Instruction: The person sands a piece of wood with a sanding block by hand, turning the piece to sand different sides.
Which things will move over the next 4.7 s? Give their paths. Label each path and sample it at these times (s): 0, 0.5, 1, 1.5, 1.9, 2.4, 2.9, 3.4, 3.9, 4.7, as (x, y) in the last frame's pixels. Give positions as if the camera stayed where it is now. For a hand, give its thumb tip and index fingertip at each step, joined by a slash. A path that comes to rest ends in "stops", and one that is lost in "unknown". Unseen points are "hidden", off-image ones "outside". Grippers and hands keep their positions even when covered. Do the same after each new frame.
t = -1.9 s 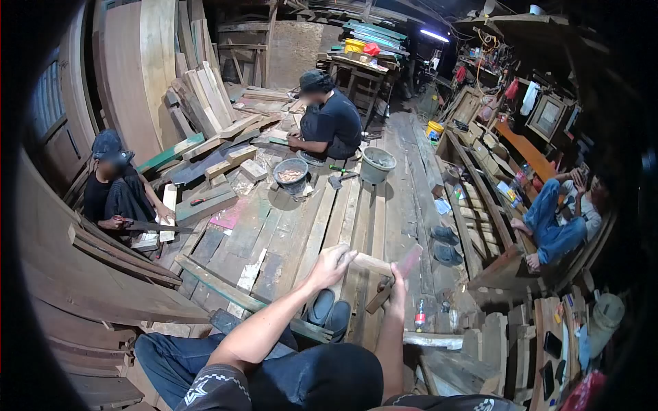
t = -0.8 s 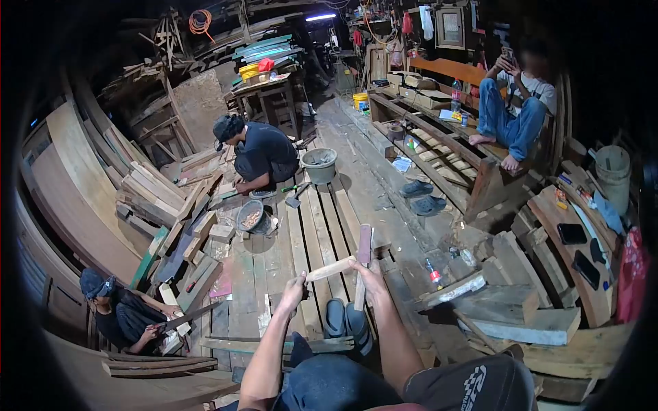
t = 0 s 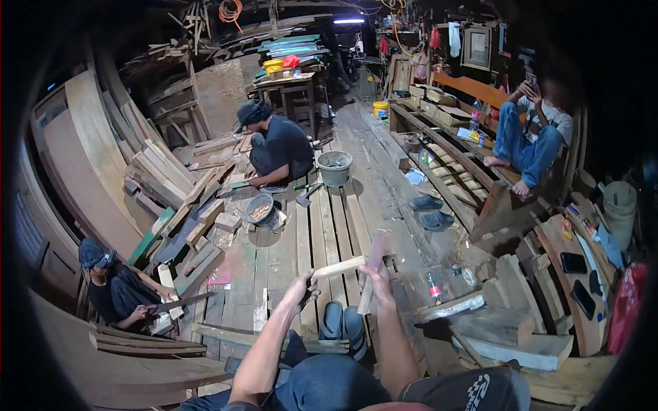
short pale wood piece: (339, 267) (335, 266) (333, 262) (319, 264) (315, 268) (311, 267) (307, 265) (316, 273) (324, 270) (308, 265)
sanding block with reddish sandpaper: (373, 267) (369, 264) (370, 266) (352, 272) (364, 267) (352, 269) (337, 274) (340, 268) (342, 266) (364, 267)
left hand: (312, 270)/(313, 281) (305, 263)/(308, 276) (313, 264)/(313, 267) (308, 259)/(316, 258) (309, 258)/(320, 256) (316, 271)/(309, 260) (314, 276)/(311, 255) (325, 277)/(320, 261) (326, 283)/(320, 269) (315, 272)/(307, 260)
right hand: (361, 267)/(365, 258) (359, 266)/(360, 260) (358, 268)/(361, 256) (341, 278)/(344, 266) (356, 263)/(354, 260) (351, 263)/(340, 265) (336, 274)/(335, 266) (336, 267)/(331, 263) (339, 264)/(336, 268) (375, 253)/(350, 255)

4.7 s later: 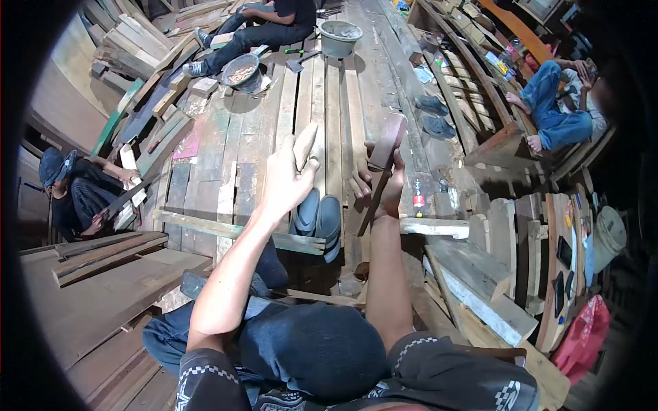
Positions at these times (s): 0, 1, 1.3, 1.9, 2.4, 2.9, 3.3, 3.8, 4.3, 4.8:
short pale wood piece: (303, 146) (309, 161) (312, 162) (342, 156) (341, 158) (339, 163) (337, 165) (338, 168) (338, 166) (336, 142)
sanding block with reddish sandpaper: (381, 164) (351, 164) (346, 165) (369, 160) (369, 166) (366, 169) (363, 169) (362, 170) (362, 169) (368, 157)
left hand: (312, 158)/(302, 139) (308, 147)/(309, 148) (317, 151)/(310, 148) (423, 253)/(413, 253) (451, 317)/(406, 334) (427, 336)/(397, 347) (432, 341)/(407, 349) (437, 342)/(418, 347) (439, 336)/(428, 340) (353, 162)/(357, 162)
right hand: (401, 150)/(366, 142) (326, 175)/(336, 162) (323, 178)/(332, 158) (348, 170)/(353, 165) (347, 169)/(354, 166) (344, 173)/(352, 164) (341, 173)/(348, 166) (343, 172)/(348, 169) (343, 169)/(346, 171) (347, 169)/(352, 165)

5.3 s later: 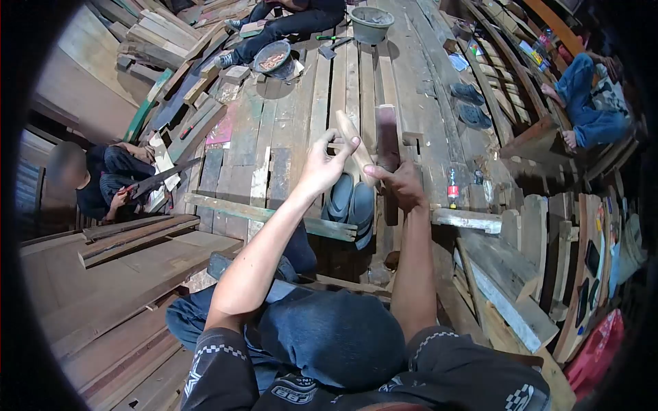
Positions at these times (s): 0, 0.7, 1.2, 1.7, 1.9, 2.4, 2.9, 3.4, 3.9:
short pale wood piece: (356, 145) (350, 143) (355, 144) (364, 144) (366, 152) (361, 159) stops
sanding block with reddish sandpaper: (389, 152) (386, 155) (399, 151) (413, 153) (413, 152) (399, 150) stops
left hand: (358, 140)/(350, 140) (341, 136)/(344, 132) (334, 126)/(340, 131) (356, 148)/(349, 144) (364, 159)/(351, 153) (370, 164)/(363, 162) (369, 162)/(369, 158) (363, 158)/(362, 163) (367, 155)/(365, 164)
right hand: (366, 170)/(374, 149) (365, 169)/(372, 154) (376, 157)/(382, 149) (393, 144)/(401, 141) (393, 147)/(397, 143) (384, 151)/(392, 140) (383, 150)/(390, 140) (377, 154)/(386, 139) (373, 157)/(384, 142)

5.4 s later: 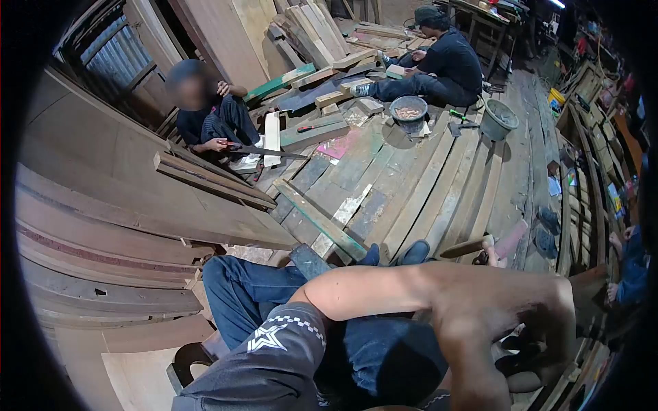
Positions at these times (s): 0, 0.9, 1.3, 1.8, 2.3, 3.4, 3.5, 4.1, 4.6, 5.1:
short pale wood piece: (466, 248) (465, 248) (466, 249) (465, 248) (466, 248) (476, 247) (470, 245) (468, 242) (446, 224) (446, 223)
sanding block with reddish sandpaper: (507, 244) (506, 243) (506, 243) (505, 243) (505, 244) (504, 247) (501, 246) (495, 248) (466, 244) (463, 237)
left hand: outside/(527, 384) outside/(549, 366) outside/(531, 391) outside/(541, 384) outside/(551, 378) (471, 250)/(467, 226) (464, 260)/(462, 234) (462, 253)/(453, 243) (437, 235)/(435, 221) (444, 235)/(444, 218)
right hand: (486, 243)/(493, 238) (484, 243)/(492, 238) (484, 243)/(491, 238) (486, 243)/(494, 240) (485, 242)/(493, 238) (489, 241)/(497, 240) (485, 241)/(491, 241) (484, 240)/(492, 240) (461, 238)/(472, 223) (459, 240)/(473, 220)

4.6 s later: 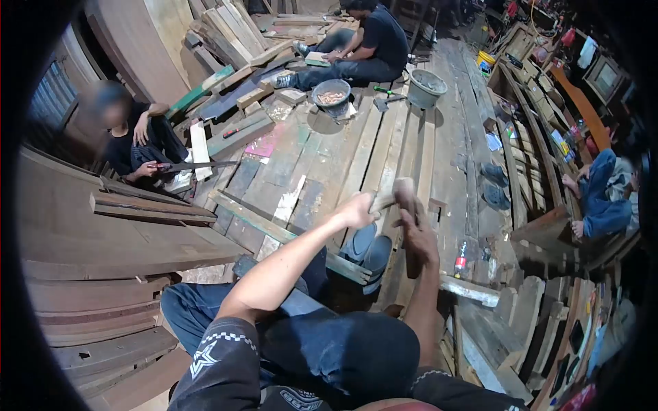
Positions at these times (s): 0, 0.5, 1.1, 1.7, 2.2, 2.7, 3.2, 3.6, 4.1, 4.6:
short pale wood piece: (383, 201) (383, 201) (384, 194) (388, 191) (395, 182) (399, 181) (402, 191) stops
sanding block with reddish sandpaper: (409, 218) (403, 212) (407, 204) (417, 209) (410, 209) (406, 210) (432, 203) (431, 200) (419, 204) (430, 199)
left hand: (376, 215)/(371, 201) (383, 214)/(380, 197) (379, 207)/(378, 192) (383, 204)/(379, 189) (385, 201)/(377, 188) (384, 201)/(379, 186) (391, 210)/(386, 194) stops
right hand: (402, 213)/(412, 195) (399, 216)/(411, 192) (398, 214)/(412, 193) (409, 220)/(421, 195) (407, 223)/(415, 201) (404, 229)/(409, 206) (423, 216)/(438, 189) (423, 214)/(439, 185) (414, 217)/(430, 185) (417, 212)/(436, 184)

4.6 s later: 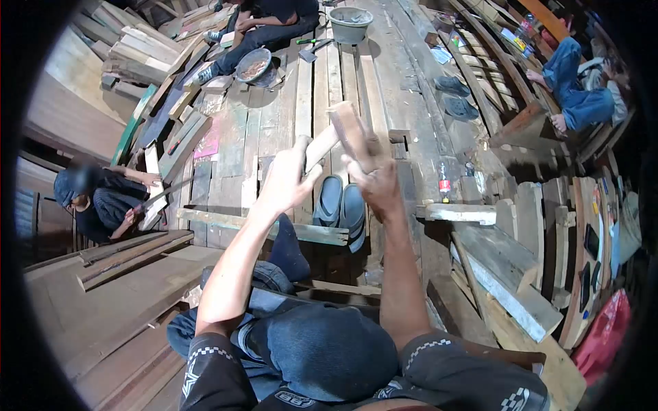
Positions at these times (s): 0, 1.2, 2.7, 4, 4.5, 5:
short pale wood piece: (322, 144) (321, 151) (311, 144) (338, 164) (327, 164) (328, 164)
sanding block with reddish sandpaper: (354, 140) (333, 153) (355, 151) (369, 148) (355, 150) (356, 146)
left hand: (317, 166)/(311, 148) (318, 171)/(310, 150) (322, 158)/(310, 144) (342, 181)/(338, 150) (333, 179)/(334, 158) (330, 181)/(322, 166)
right hand: (344, 161)/(356, 119) (337, 169)/(342, 134) (355, 165)/(350, 142) (368, 166)/(359, 146) (355, 162)/(359, 139) (352, 160)/(349, 141)

